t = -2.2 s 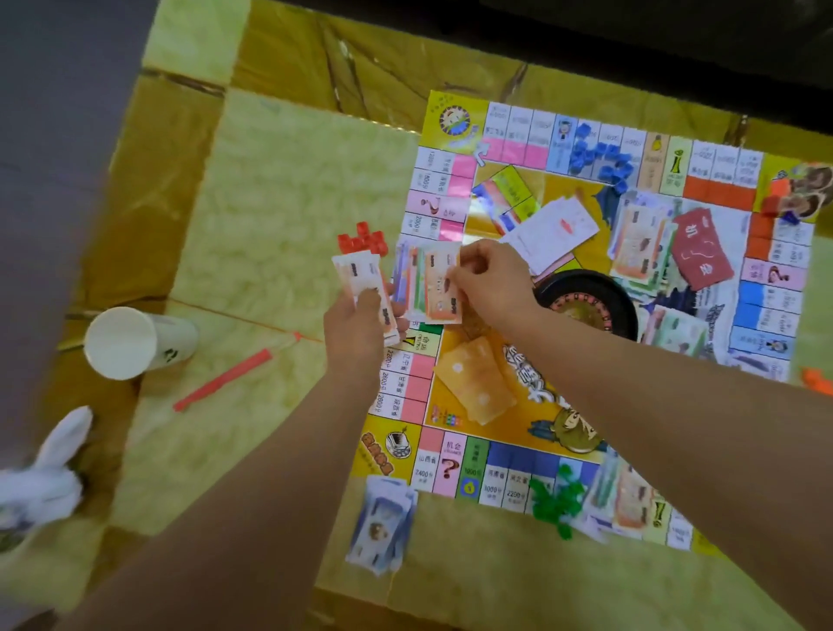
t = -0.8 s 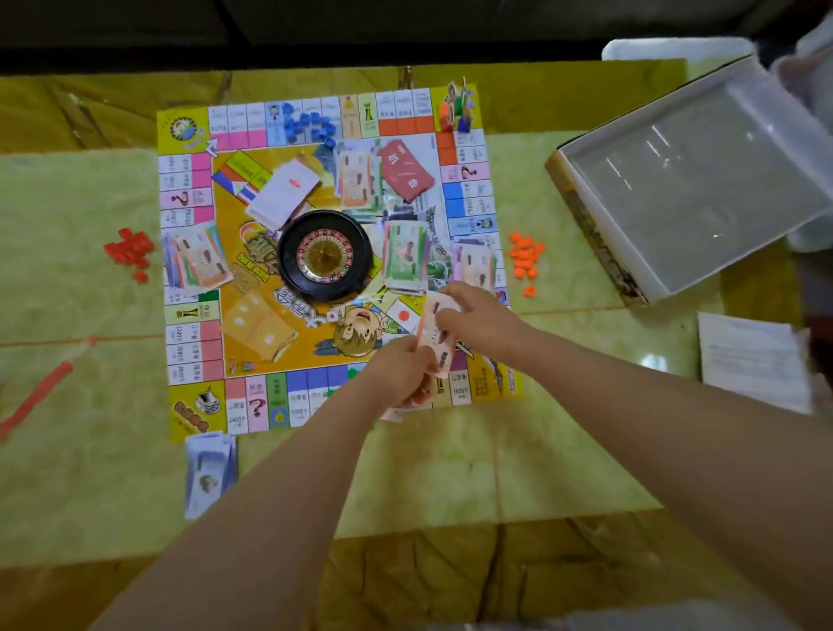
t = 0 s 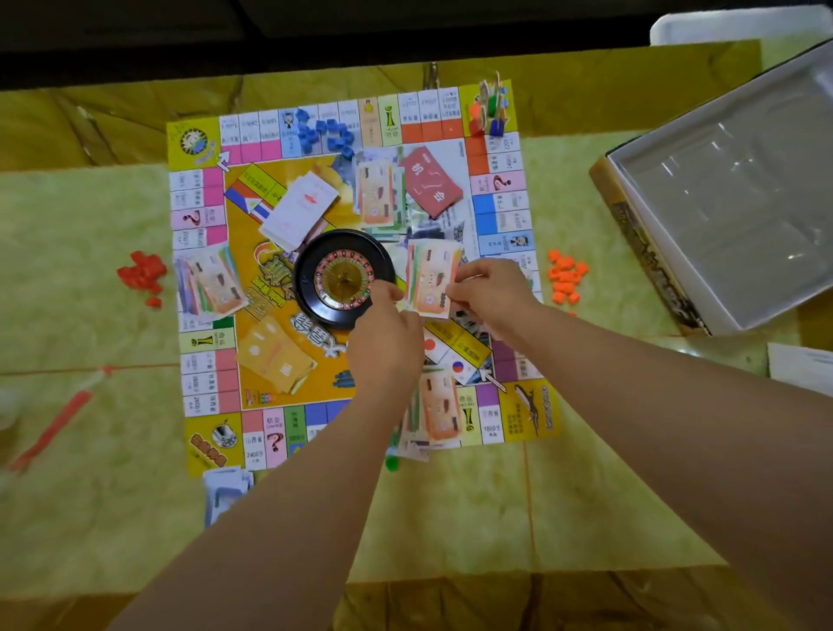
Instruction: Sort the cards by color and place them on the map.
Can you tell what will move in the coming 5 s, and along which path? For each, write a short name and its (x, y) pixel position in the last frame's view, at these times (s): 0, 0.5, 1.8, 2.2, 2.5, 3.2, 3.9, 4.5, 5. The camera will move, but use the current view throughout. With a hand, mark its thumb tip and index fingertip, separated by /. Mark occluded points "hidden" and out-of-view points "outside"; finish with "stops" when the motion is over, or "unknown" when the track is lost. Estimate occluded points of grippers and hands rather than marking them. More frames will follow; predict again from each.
stack of blue play banknotes: (226, 493) (226, 493) (246, 484) (247, 502) (255, 512) (370, 454) (376, 401) (446, 327) (462, 313)
blue play banknote: hidden hidden hidden hidden hidden (398, 442) (430, 400) (432, 410) (432, 410)
left hand: (400, 308)/(397, 295) (427, 310)/(433, 288) (247, 505)/(214, 493) (249, 512)/(239, 510) (266, 517)/(274, 509) (375, 460)/(386, 448) (392, 395)/(387, 388) (443, 323)/(451, 327) (474, 303)/(487, 304)
right hand: (448, 293)/(452, 282) (459, 288)/(450, 278) (277, 480)/(266, 469) (257, 495)/(261, 470) (242, 508)/(262, 506) (399, 437)/(396, 422) (423, 368)/(427, 356) (509, 303)/(510, 311) (507, 301)/(508, 307)

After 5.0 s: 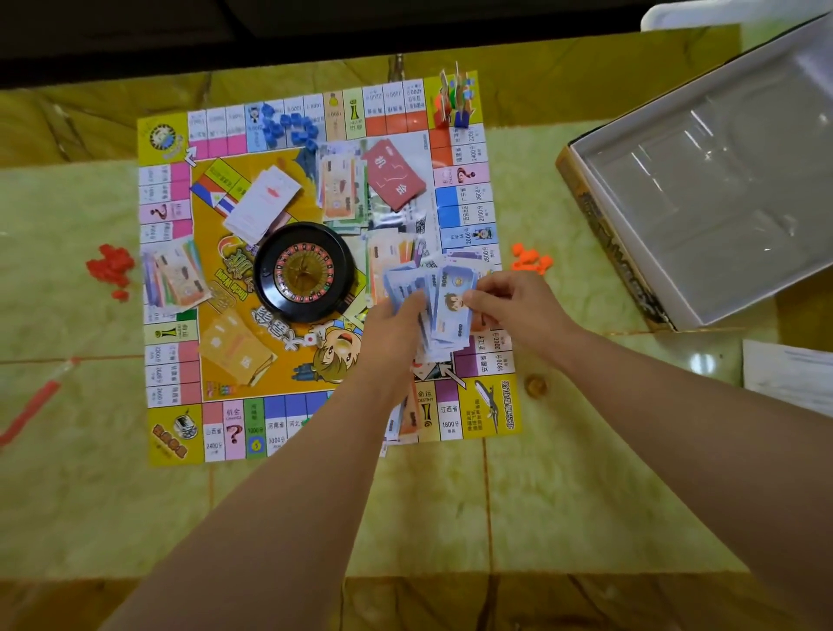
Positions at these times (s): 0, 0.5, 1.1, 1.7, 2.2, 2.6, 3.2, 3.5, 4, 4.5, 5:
stack of blue play banknotes: (414, 307) (403, 299) (389, 278) (398, 275) (321, 231) (288, 203) (266, 243) (219, 309) (131, 351) (129, 339) (242, 325)
blue play banknote: (454, 303) (467, 299) (449, 281) (465, 283) stops
blue play banknote: hidden hidden hidden hidden (362, 211) (350, 184) stops
blue play banknote: hidden hidden hidden hidden hidden hidden (295, 236) (278, 264) (209, 292) (184, 284) (181, 284)
left hand: (425, 296)/(437, 297) (408, 303)/(407, 299) (394, 280)/(387, 272) (402, 274)/(385, 275) (316, 225)/(323, 228) (287, 193)/(280, 190) (267, 230)/(264, 231) (207, 304)/(196, 321) (118, 344)/(128, 341) (122, 340)/(132, 333) (210, 334)/(228, 331)
right hand: (463, 296)/(464, 301) (473, 286)/(501, 272) (446, 298)/(445, 285) (472, 296)/(480, 277) (359, 211)/(380, 212) (351, 184)/(360, 175) (274, 233)/(291, 238) (267, 265)/(279, 268) (199, 297)/(199, 290) (161, 285)/(159, 257) (240, 298)/(255, 305)

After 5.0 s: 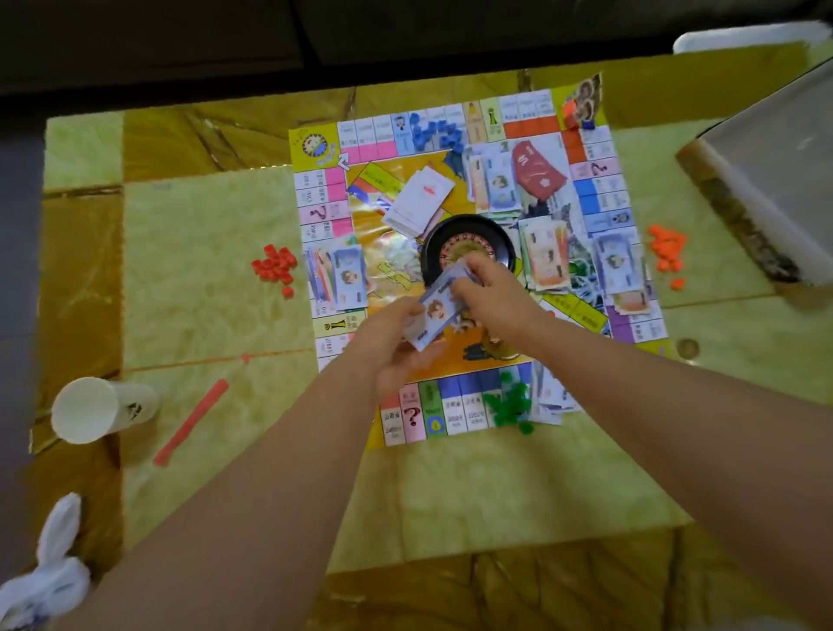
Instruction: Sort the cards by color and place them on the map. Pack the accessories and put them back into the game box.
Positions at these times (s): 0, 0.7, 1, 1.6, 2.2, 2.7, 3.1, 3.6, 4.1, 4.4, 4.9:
stack of blue play banknotes: (439, 307) (574, 321) (576, 296) (548, 255) stops
instruction sheet in clear plastic bag: outside outside outside outside outside outside outside outside (828, 360) (821, 380) (679, 417)
left hand: (430, 312)/(437, 311) (560, 339)/(575, 353) (577, 316)/(576, 321) (560, 276)/(558, 256) (565, 284)/(562, 253) (682, 413)/(686, 391) (704, 460)/(697, 430) outside outside outside (717, 418)/(689, 411)
right hand: (452, 278)/(457, 287) (593, 311)/(589, 300) (597, 301)/(599, 300) (565, 253)/(575, 240) (603, 260)/(582, 250) (741, 388)/(725, 371) (789, 454)/(774, 431) outside outside outside outside

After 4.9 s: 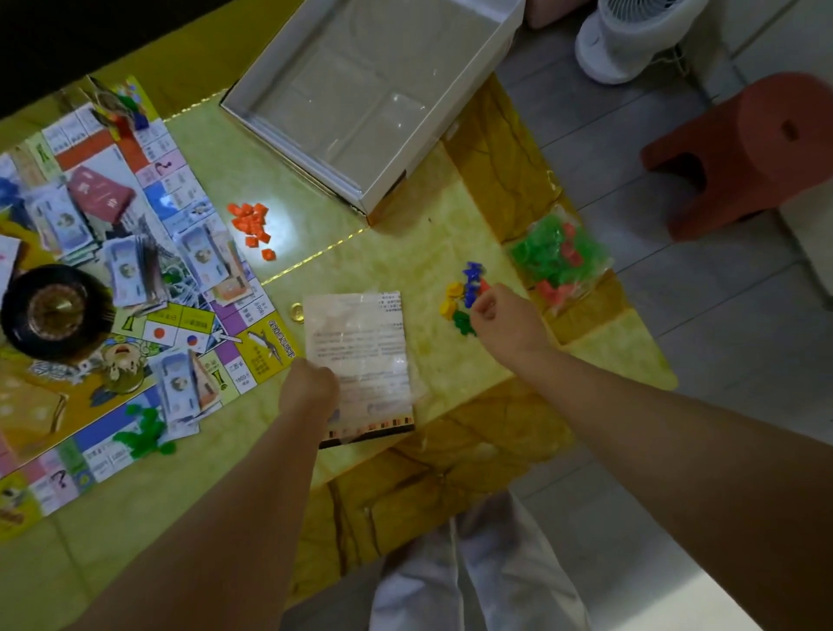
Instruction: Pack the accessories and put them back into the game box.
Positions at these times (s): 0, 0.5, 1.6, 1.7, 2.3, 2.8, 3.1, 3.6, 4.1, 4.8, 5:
instruction sheet in clear plastic bag: (359, 366) (381, 353) (379, 339) stops
bunch of multicolored plastic game pieces: (465, 297) (463, 293) (487, 267) (485, 268) (507, 287) (511, 322) (490, 331) (488, 333) (456, 277) (428, 151) (427, 148)
small bunch of green, yellow and red game pieces: hidden hidden (451, 304) (451, 300) (464, 305) (475, 309) (482, 311) (441, 279) (378, 236) hidden hidden
left hand: (316, 372)/(314, 370) (343, 326)/(326, 306) (436, 300)/(431, 287) (442, 290)/(434, 284) (454, 302)/(447, 295) (442, 283)/(443, 296) (461, 308)/(477, 285) (433, 273)/(447, 285) (386, 229)/(388, 230) (353, 166)/(361, 211) (351, 176)/(360, 207)
right hand: (472, 311)/(478, 309) (445, 312)/(462, 263) (495, 260)/(486, 259) (499, 263)/(484, 263) (503, 254)/(510, 280) (498, 287)/(504, 310) (479, 329)/(494, 312) (480, 301)/(481, 310) (445, 248)/(446, 251) (406, 116)/(420, 143) (417, 125)/(419, 141)

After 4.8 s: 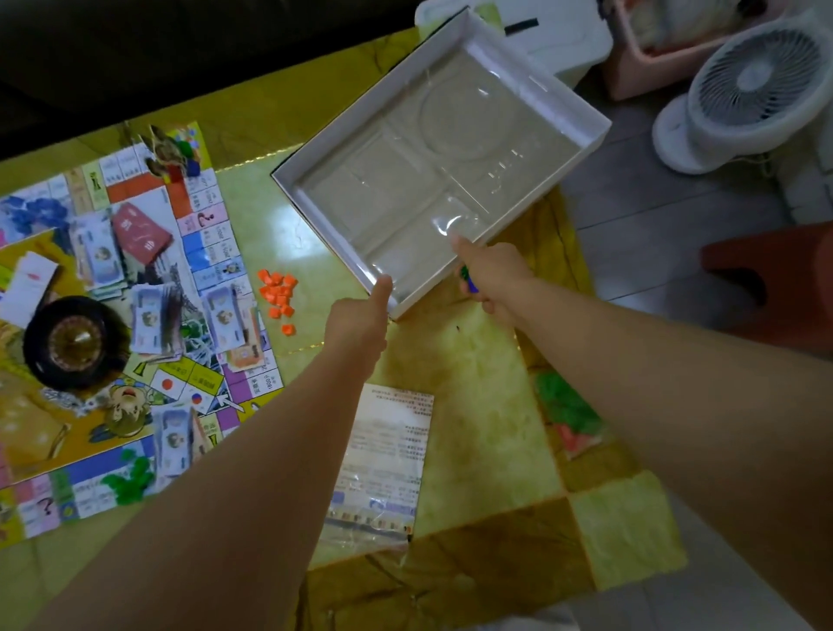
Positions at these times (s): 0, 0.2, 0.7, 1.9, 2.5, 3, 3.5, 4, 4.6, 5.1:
instruction sheet in clear plastic bag: (381, 463) (381, 463) (381, 463) (381, 463) (371, 483) (344, 475) (281, 538) (265, 575) (261, 549) (261, 549)
bunch of multicolored plastic game pieces: (469, 278) (467, 275) (469, 284) hidden hidden hidden hidden hidden hidden outside
white game box tray with clear insert: (440, 161) (443, 164) (440, 166) (463, 372) (463, 345) (448, 349) (382, 409) (388, 451) (450, 601) (455, 584)
left hand: (389, 273)/(387, 317) (384, 284)/(386, 322) (390, 289)/(383, 326) (324, 511)/(303, 495) (363, 503)/(320, 486) (333, 536)/(309, 524) (256, 625)/(212, 622) outside outside outside
right hand: (453, 235)/(462, 268) (463, 245)/(461, 268) (448, 238)/(459, 273) (483, 486)/(480, 500) (487, 462)/(486, 473) (475, 471)/(470, 499) (417, 552)/(419, 573) (411, 614)/(420, 627) outside outside

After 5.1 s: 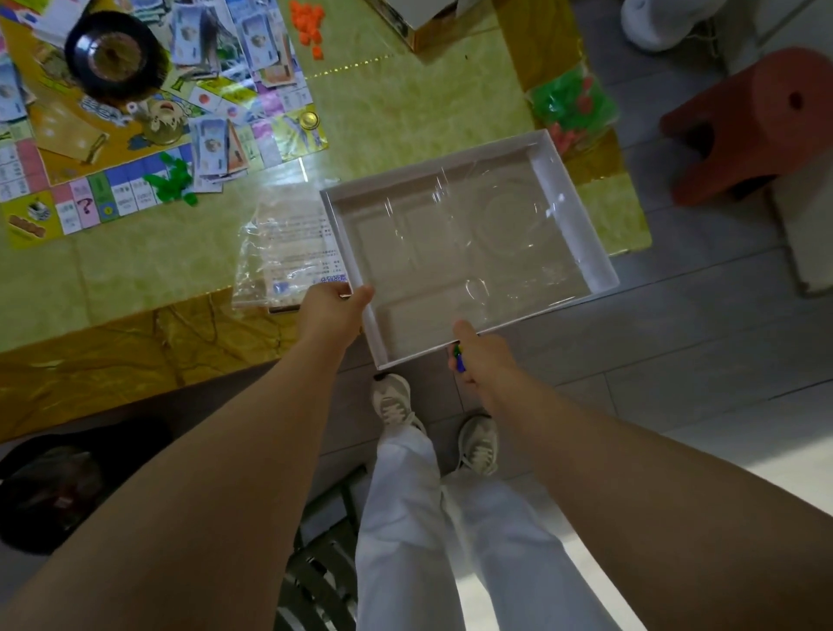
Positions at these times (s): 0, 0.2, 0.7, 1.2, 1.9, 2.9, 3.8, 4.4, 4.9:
bunch of multicolored plastic game pieces: (458, 358) (460, 360) (489, 261) (522, 218) (517, 205) (517, 205) hidden hidden hidden
small bunch of green, yellow and red game pieces: hidden hidden hidden (479, 194) (497, 207) (497, 207) hidden hidden hidden
clear bag of green and red pieces: (573, 109) (573, 109) (573, 109) (573, 109) (573, 109) (563, 119) (503, 203) (487, 216) (487, 216)
left hand: (370, 279)/(367, 297) (362, 280)/(349, 278) (402, 220)/(398, 241) (493, 191)/(496, 187) (488, 170)/(495, 164) (468, 140)/(470, 133) (475, 184)/(484, 173) (314, 125)/(313, 106) (326, 122)/(317, 114)
right hand: (455, 319)/(450, 352) (441, 327)/(444, 350) (478, 240)/(475, 247) (513, 173)/(507, 194) (567, 137)/(554, 140) (591, 120)/(583, 115) (507, 181)/(510, 176) (378, 132)/(388, 117) (381, 123)/(389, 114)

